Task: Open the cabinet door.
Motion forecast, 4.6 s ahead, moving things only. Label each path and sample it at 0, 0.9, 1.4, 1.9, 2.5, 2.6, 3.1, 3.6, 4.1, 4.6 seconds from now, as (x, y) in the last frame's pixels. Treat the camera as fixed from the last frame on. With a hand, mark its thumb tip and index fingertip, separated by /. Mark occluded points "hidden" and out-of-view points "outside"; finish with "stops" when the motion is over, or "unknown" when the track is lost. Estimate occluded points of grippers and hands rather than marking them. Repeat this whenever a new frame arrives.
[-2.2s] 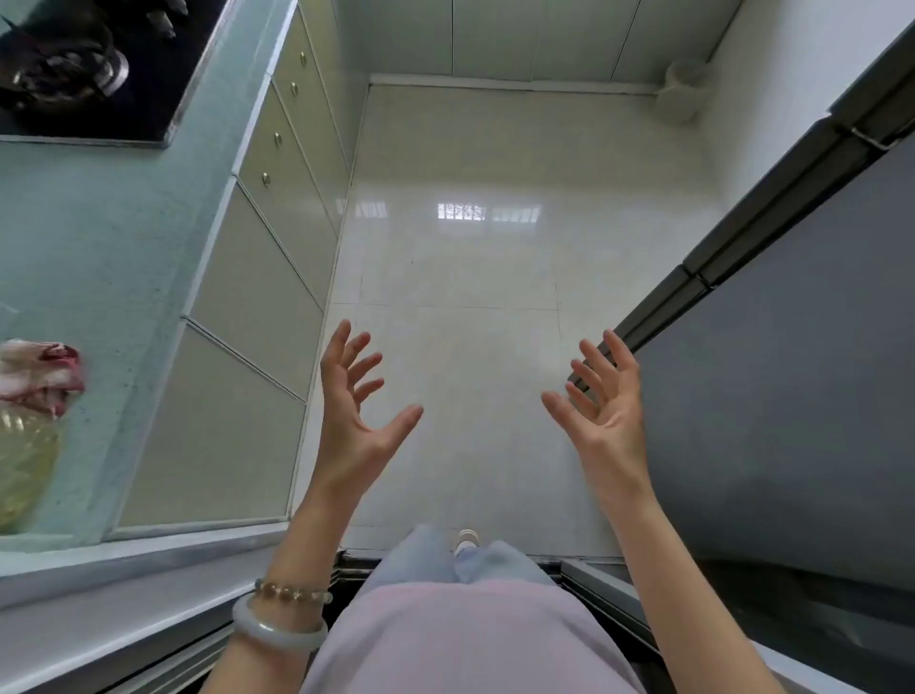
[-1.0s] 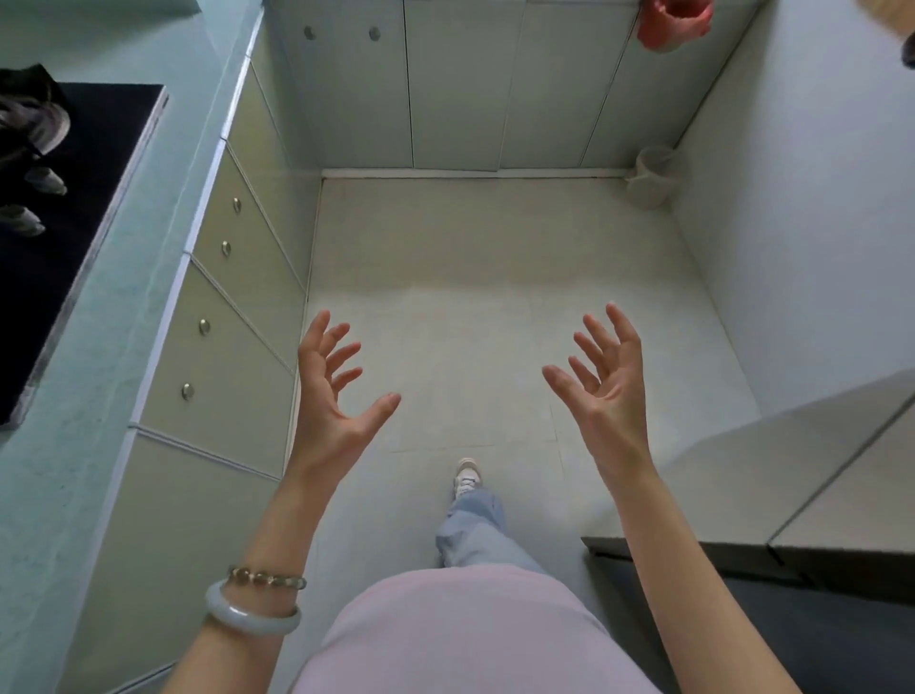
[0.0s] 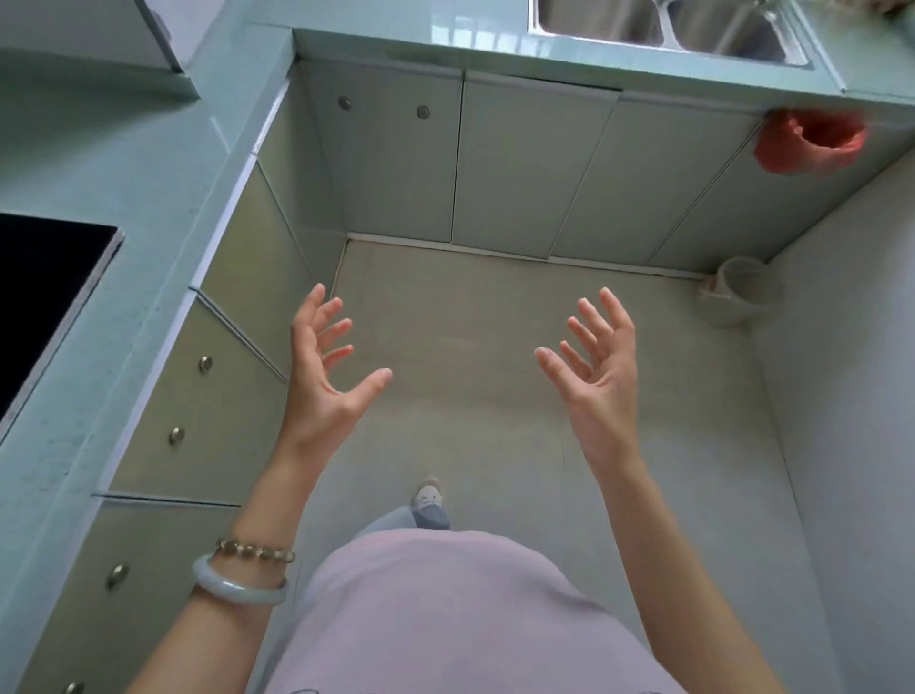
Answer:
left hand: (387, 371)/(325, 289) (447, 117)/(395, 72) (421, 80)/(368, 42) (353, 50)/(293, 24) (305, 80)/(241, 76) (306, 82)/(243, 78) (298, 109)/(238, 123) (309, 164)/(260, 170) (309, 207)/(266, 191) (292, 212)/(259, 187)
right hand: (538, 351)/(596, 290) (550, 78)/(576, 37) (505, 43)/(513, 5) outside (329, 9)/outside (326, 14)/outside (301, 55)/(271, 28) (311, 119)/(281, 94) (316, 172)/(292, 137) (303, 177)/(279, 145)

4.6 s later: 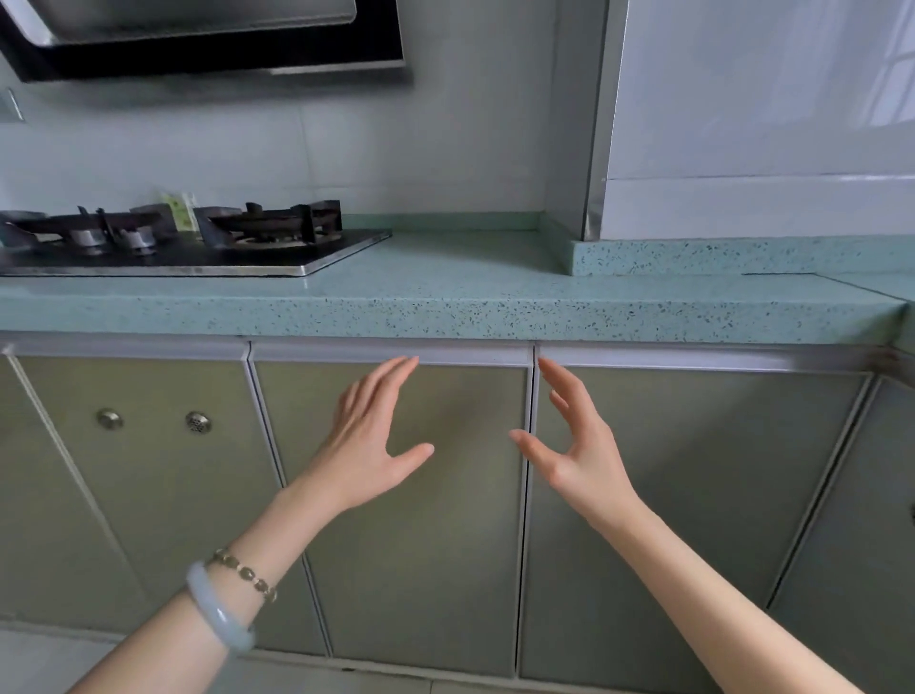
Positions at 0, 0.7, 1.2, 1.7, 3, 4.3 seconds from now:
olive-green cabinet door: (403, 512) (408, 503) (391, 557) (340, 621) (134, 674) (230, 607)
grey-green cabinet door: (679, 501) (679, 501) (679, 501) (679, 501) (679, 501) (688, 590)
left hand: (431, 442)/(415, 356) (421, 354)/(431, 339) (350, 406)/(387, 385) (321, 526)/(289, 448) (95, 648)/outside (590, 594)/(580, 591)
right hand: (513, 431)/(535, 358) (504, 380)/(515, 350) (549, 450)/(496, 388) (458, 499)/(366, 459) (204, 520)/(94, 481) (593, 553)/(586, 547)

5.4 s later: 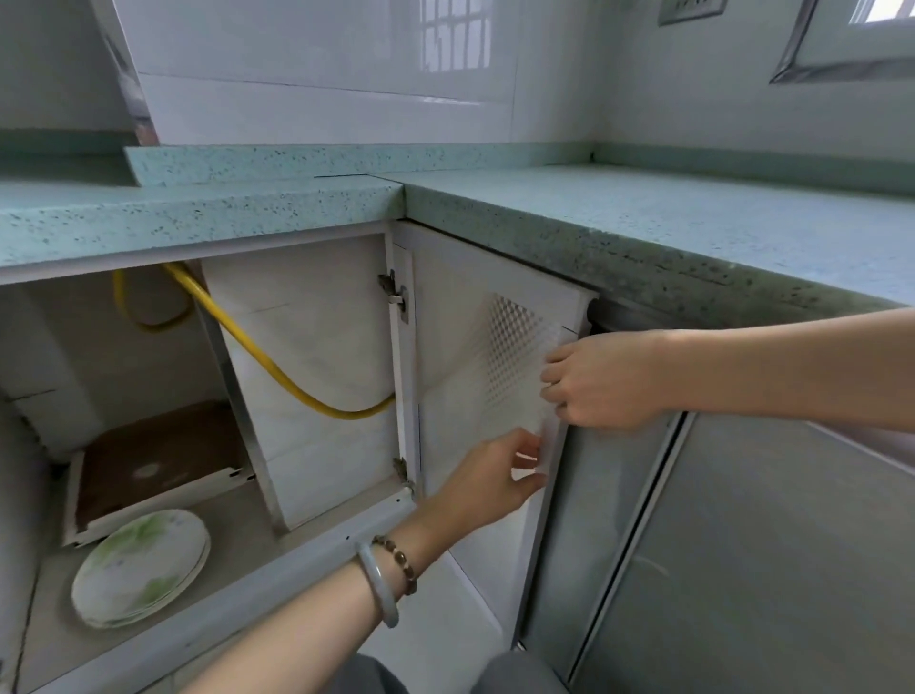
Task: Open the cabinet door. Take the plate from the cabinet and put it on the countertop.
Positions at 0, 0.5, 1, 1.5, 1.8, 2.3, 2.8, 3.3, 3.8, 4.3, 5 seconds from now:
grey-green cabinet door: (483, 415) (495, 409) (518, 430) stops
white plate with green leaf pattern: (140, 565) (140, 565) (140, 565) (140, 565) (140, 565) (145, 564) (134, 558) (139, 596) (65, 587) outside outside
left hand: (548, 474)/(541, 446) (521, 502)/(515, 434) (261, 570)/(233, 506) (58, 620)/(27, 609) (79, 606)/(54, 613) (85, 606)/(93, 594) (62, 606)/(62, 603) (47, 670)/(54, 657) outside outside unknown
right hand: (578, 404)/(579, 400) (524, 425)/(525, 426) (306, 493)/(304, 489) (207, 538)/(197, 536) (210, 526)/(210, 521) (189, 545)/(191, 530) (190, 526)/(184, 512) (212, 561)/(206, 540) (206, 531)/(185, 510) (13, 316)/outside outside

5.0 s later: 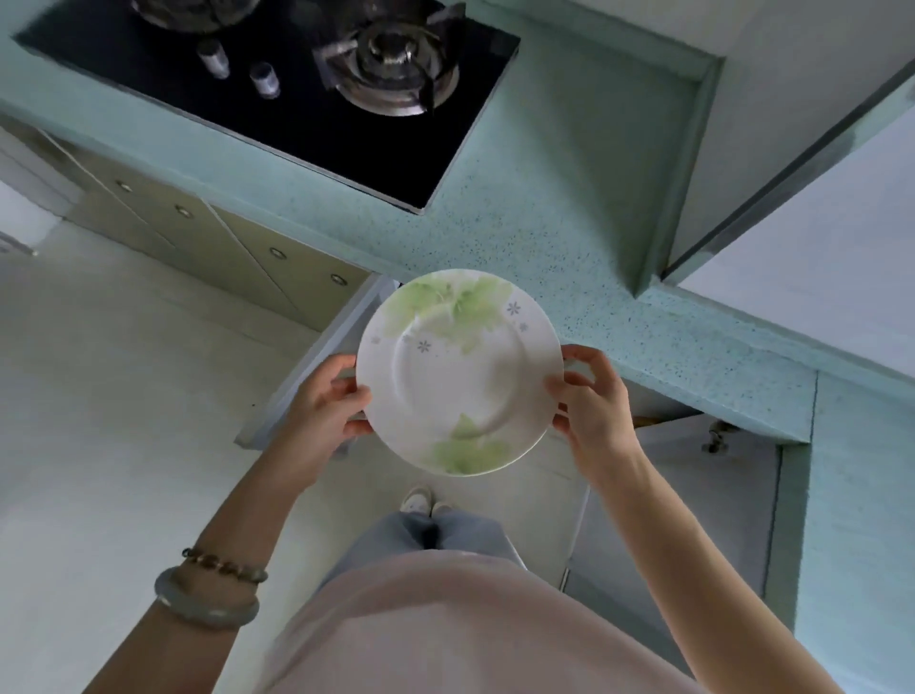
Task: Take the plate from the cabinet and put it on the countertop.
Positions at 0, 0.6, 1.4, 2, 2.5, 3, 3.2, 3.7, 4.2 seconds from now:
white plate with green leaf pattern: (460, 372) (261, 414) outside outside outside outside outside outside outside
left hand: (368, 390)/(378, 364) (161, 494)/(146, 460) outside outside outside outside outside outside outside
right hand: (551, 387)/(551, 355) (362, 373)/(346, 341) outside outside outside outside outside outside outside

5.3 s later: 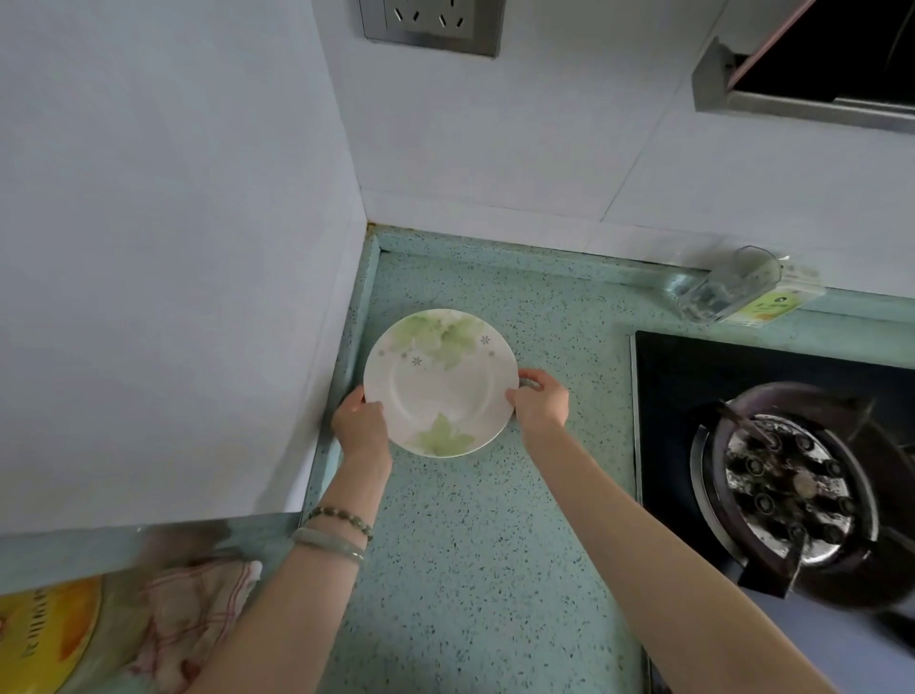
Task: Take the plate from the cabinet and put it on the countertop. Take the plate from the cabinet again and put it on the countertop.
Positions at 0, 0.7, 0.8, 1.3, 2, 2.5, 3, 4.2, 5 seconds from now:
left hand: (378, 417)/(387, 386) (391, 410)/(358, 395) (394, 411)/(351, 405) (400, 429)/(369, 411) (460, 530)/(385, 424) outside/(533, 547) outside unknown
right hand: (515, 398)/(514, 372) (506, 408)/(508, 383) (505, 408)/(507, 384) (502, 408)/(511, 381) (514, 541)/(600, 438) outside unknown

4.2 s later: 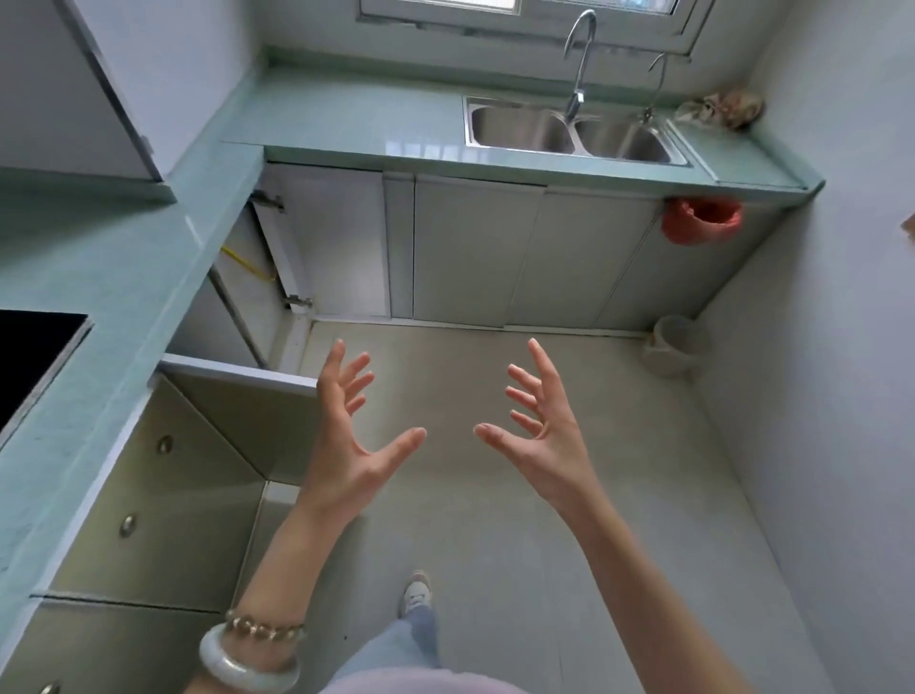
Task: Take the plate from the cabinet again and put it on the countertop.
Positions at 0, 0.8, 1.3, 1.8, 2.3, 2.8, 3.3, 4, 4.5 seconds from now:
left hand: (426, 435)/(350, 341) (465, 232)/(403, 188) (430, 199)/(365, 176) (334, 158)/(263, 152) (292, 169)/(231, 178) (292, 215)/(255, 244) (263, 343)/(234, 358) (253, 412)/(232, 428) (232, 428)/(212, 444)
right hand: (473, 429)/(529, 340) (498, 219)/(512, 165) (448, 182)/(434, 135) (348, 144)/(323, 104) (299, 152)/(258, 121) (290, 201)/(256, 193) (267, 313)/(241, 310) (248, 385)/(228, 375) (232, 394)/(219, 383)

